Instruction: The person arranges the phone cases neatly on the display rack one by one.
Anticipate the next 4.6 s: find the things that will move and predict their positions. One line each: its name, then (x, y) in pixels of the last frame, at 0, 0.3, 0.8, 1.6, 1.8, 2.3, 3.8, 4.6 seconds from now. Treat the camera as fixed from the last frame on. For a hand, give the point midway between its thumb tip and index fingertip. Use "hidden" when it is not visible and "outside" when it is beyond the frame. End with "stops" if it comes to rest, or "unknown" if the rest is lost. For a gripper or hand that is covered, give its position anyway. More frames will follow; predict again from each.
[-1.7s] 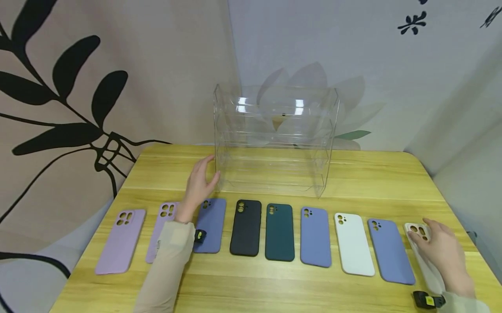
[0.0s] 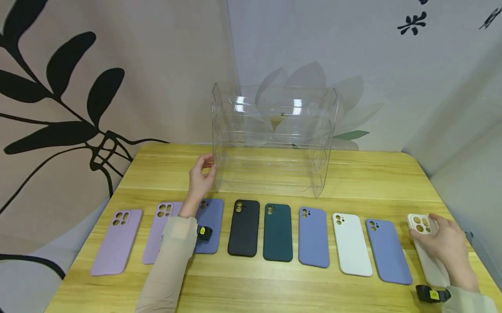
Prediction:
cream phone case with large camera cutouts: (429, 250) (426, 240) (414, 216) (388, 176) (382, 166) (359, 148) (251, 100) (240, 104)
right hand: (417, 222) (413, 211) (404, 190) (377, 154) (368, 146) (346, 124) (248, 74) (238, 82)

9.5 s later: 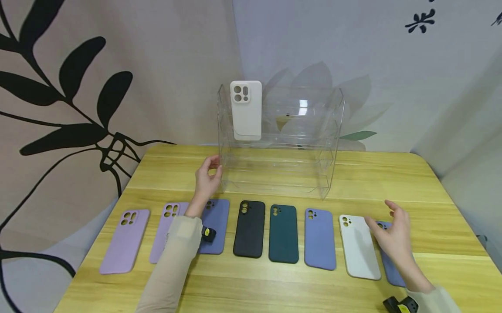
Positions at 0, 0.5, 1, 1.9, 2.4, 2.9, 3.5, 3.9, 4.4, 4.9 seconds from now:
periwinkle blue phone case: (394, 255) (394, 255) (395, 252) (394, 254) (389, 239) (380, 224) (367, 205) (361, 193) (347, 176) (326, 156)
right hand: (372, 210) (385, 226) (385, 233) (388, 231) (385, 218) (376, 204) (361, 188) (356, 176) (343, 159) (320, 139)

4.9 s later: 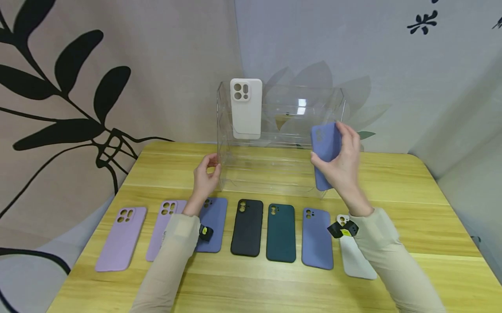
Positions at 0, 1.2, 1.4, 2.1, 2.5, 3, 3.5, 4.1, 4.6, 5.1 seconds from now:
periwinkle blue phone case: (327, 156) (287, 104) (288, 102) (283, 111) stops
right hand: (319, 138) (285, 84) (286, 83) (281, 94) (279, 96) (281, 97) (293, 110) (307, 127) (319, 144) (327, 164)

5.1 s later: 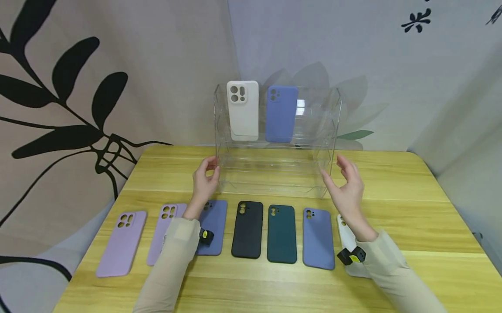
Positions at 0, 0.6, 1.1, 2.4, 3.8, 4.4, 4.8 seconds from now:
white phone case with small camera cutouts: (355, 248) (355, 248) (355, 248) (359, 246) (352, 220) (340, 194) (326, 179)
right hand: (326, 165) (339, 194) (345, 210) (343, 224) (341, 197) (331, 174) (319, 159)

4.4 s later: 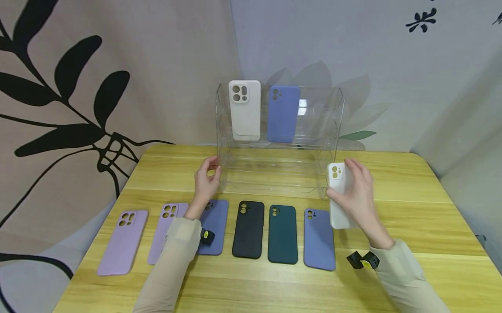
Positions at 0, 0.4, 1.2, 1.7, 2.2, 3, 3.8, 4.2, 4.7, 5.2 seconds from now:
white phone case with small camera cutouts: (342, 196) (329, 180) (312, 127) (317, 97) (319, 105) (317, 115) stops
right hand: (333, 175) (321, 159) (308, 105) (317, 74) (317, 83) (313, 96) (311, 98) (314, 99) (318, 112) (314, 135)

